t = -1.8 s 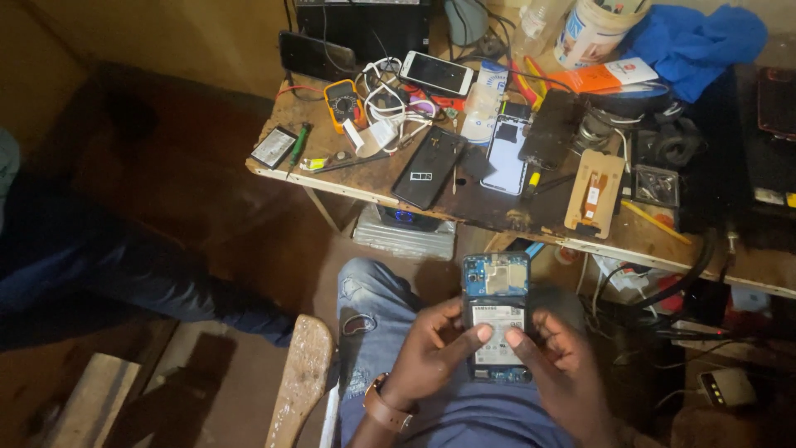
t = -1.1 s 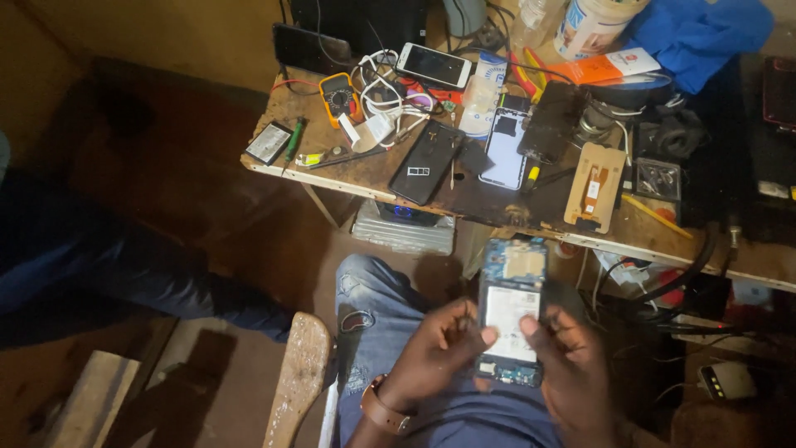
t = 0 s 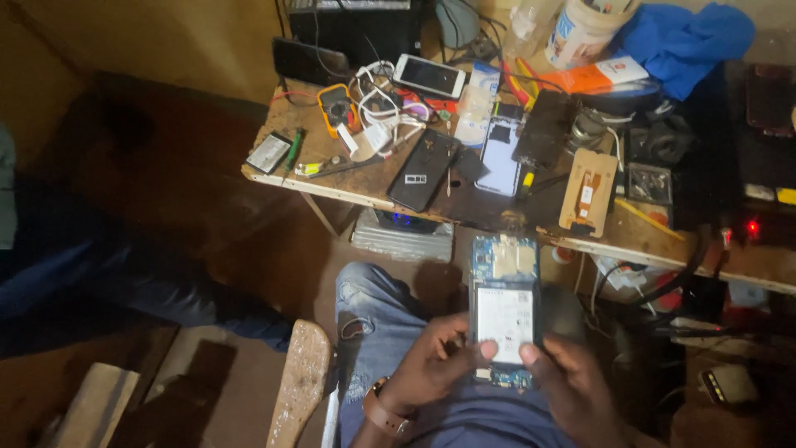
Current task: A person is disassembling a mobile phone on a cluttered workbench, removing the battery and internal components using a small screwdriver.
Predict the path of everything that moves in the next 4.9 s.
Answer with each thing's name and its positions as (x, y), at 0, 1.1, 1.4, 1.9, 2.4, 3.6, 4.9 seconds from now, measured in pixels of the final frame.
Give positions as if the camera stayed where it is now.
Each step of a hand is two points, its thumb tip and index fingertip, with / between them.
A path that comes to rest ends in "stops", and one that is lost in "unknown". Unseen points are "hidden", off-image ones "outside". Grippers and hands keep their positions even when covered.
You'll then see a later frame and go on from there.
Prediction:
opened phone with exposed battery: (504, 312) (503, 336) (505, 333) (507, 341) (495, 320) (487, 321) (486, 328)
left hand: (498, 345)/(514, 327) (484, 319)/(486, 326) (484, 321)/(479, 334) (494, 329)/(474, 345) (479, 307)/(458, 325) (477, 321)/(482, 283) (474, 313)/(487, 288)
right hand: (526, 349)/(504, 339) (526, 322)/(512, 339) (525, 321)/(513, 313) (521, 333)/(505, 315) (517, 331)/(508, 307) (519, 364)/(492, 344) (515, 324)/(515, 335)

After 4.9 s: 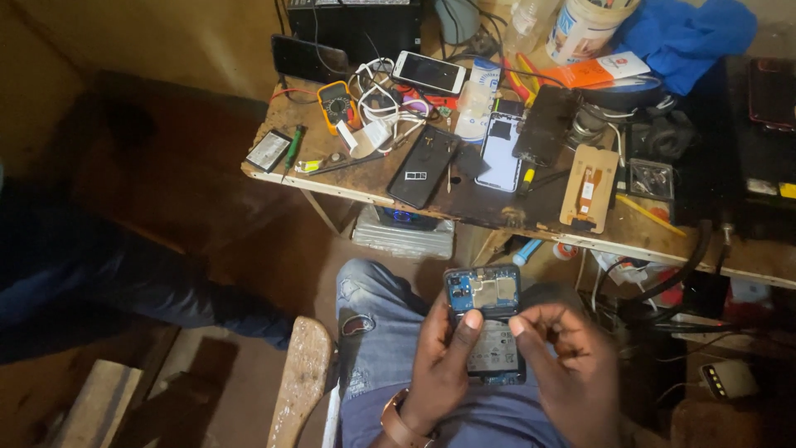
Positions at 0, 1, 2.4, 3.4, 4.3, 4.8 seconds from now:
opened phone with exposed battery: (488, 326) (495, 337) (466, 311) (417, 217) (411, 221) (410, 218)
tan card with orange flex cable: (588, 188) (588, 188) (588, 188) (588, 188) (592, 184) (574, 121)
left hand: (476, 311)/(489, 286) (483, 317)/(492, 286) (459, 302)/(468, 288) (414, 211)/(421, 196) (406, 212)/(423, 196) (403, 208)/(420, 193)
right hand: (517, 322)/(516, 333) (517, 329)/(519, 329) (513, 311)/(513, 292) unknown

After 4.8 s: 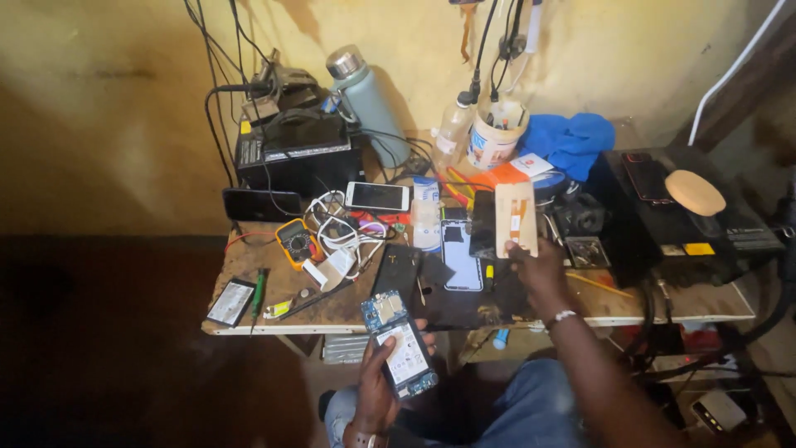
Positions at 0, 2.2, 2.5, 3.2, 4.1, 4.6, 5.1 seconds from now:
opened phone with exposed battery: (399, 345) (396, 338) (393, 339) (409, 346) (423, 359) stops
small black motherboard cover plate: (435, 271) (435, 271) (435, 271) (436, 271) (446, 314) (424, 322) (420, 323)
tan card with orange flex cable: (515, 220) (524, 179) stops
left hand: (392, 338)/(402, 316) (378, 332)/(415, 318) (369, 332)/(414, 320) (398, 332)/(415, 318) (395, 337)/(434, 322) (395, 336)/(433, 323) (395, 333)/(429, 318)

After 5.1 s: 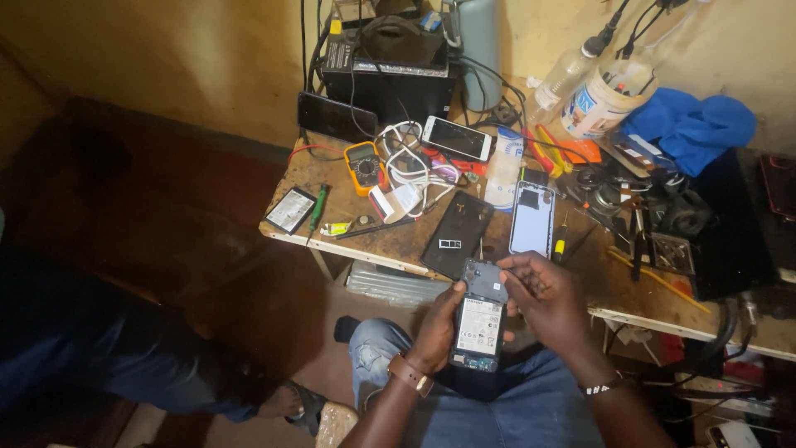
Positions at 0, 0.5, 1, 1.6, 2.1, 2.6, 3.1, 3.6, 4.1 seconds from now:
opened phone with exposed battery: (480, 316) (482, 316) (485, 321) (487, 332) (485, 332) (486, 332) (485, 330) (489, 330) (495, 336)
small black motherboard cover plate: (486, 280) (487, 280) (491, 285) (493, 295) (491, 295) (492, 294) (490, 292) (495, 299) (506, 305)
left hand: (462, 283)/(497, 277) (466, 284)/(496, 276) (467, 287)/(488, 292) (476, 294)/(488, 281) (471, 290)/(483, 277) (475, 294)/(484, 274) (475, 293)/(485, 277) (485, 300)/(494, 280) (496, 309)/(505, 300)
right hand: (502, 279)/(500, 271) (531, 273)/(526, 262) (520, 284)/(511, 276) (520, 294)/(516, 287) (517, 291)/(510, 284) (523, 288)/(510, 284) (516, 299)/(510, 283) (518, 295)/(515, 294) (496, 297)/(494, 290)

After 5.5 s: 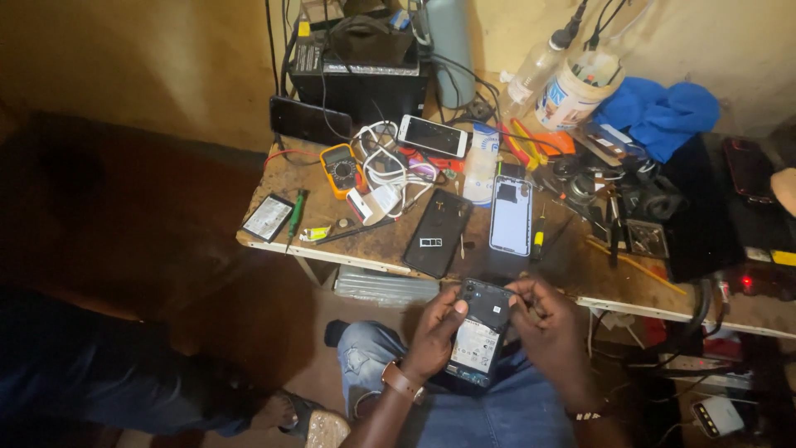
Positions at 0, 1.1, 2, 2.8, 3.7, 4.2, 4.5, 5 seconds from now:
opened phone with exposed battery: (478, 332) (466, 346) (464, 341) (451, 313) (371, 279) (372, 279) (371, 279) (367, 275)
small black motherboard cover plate: (486, 302) (467, 314) (463, 306) (437, 277) (352, 250) stops
yellow and black screwdriver: (539, 239) (539, 239) (539, 239) (539, 239) (539, 239) (536, 242) (537, 242) (586, 250)
left hand: (466, 304)/(480, 293) (461, 296)/(470, 296) (454, 289)/(462, 298) (427, 278)/(468, 280) (333, 264)/(374, 241) (333, 263)/(374, 240) (332, 263)/(373, 240) (330, 261)/(366, 235)
right hand: (511, 301)/(504, 296) (492, 316)/(485, 308) (483, 325)/(482, 319) (547, 260)/(551, 247) (549, 268)/(550, 246) (537, 263)/(540, 250) (532, 259)/(536, 255) (611, 254)/(604, 251)

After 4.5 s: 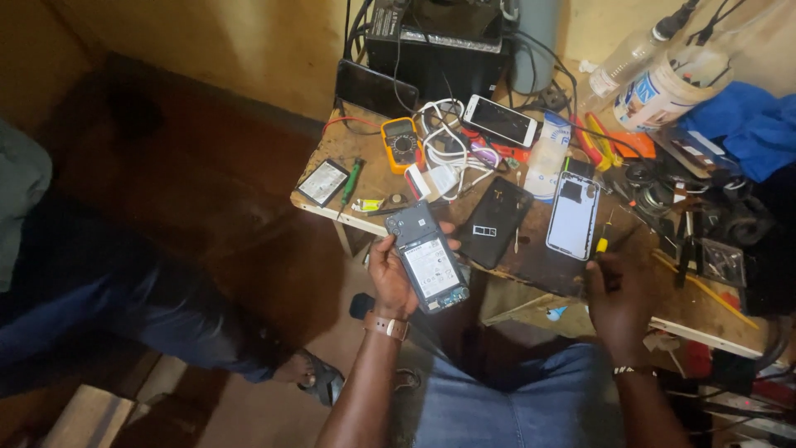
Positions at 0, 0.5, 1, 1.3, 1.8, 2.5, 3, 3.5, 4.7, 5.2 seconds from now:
opened phone with exposed battery: (427, 258) (422, 253) (427, 252) (427, 254) (431, 257) (471, 283) (468, 281) (466, 282) (462, 280) (460, 284)
small black motherboard cover plate: (413, 224) (408, 222) (415, 219) (415, 222) (421, 225) (467, 248) stops
yellow and black screwdriver: (602, 246) (651, 263) (590, 248) (527, 247) (524, 248) (563, 256) (510, 259) (505, 253) (498, 264) (501, 272)
left hand: (390, 236)/(433, 219) (387, 233)/(427, 213) (393, 233)/(434, 215) (395, 234)/(439, 218) (400, 235)/(444, 222) (440, 243)/(482, 223) (440, 239)/(479, 219) (439, 239)/(476, 218) (457, 251)/(470, 211) (453, 254)/(466, 209)
right hand: (593, 264)/(596, 260) (680, 272)/(672, 267) (614, 248)/(607, 245) (542, 254)/(536, 239) (541, 254)/(533, 240) (586, 257)/(573, 252) (530, 266)/(521, 254) (525, 259)/(517, 247) (515, 276)/(517, 262) (504, 274)/(495, 239)

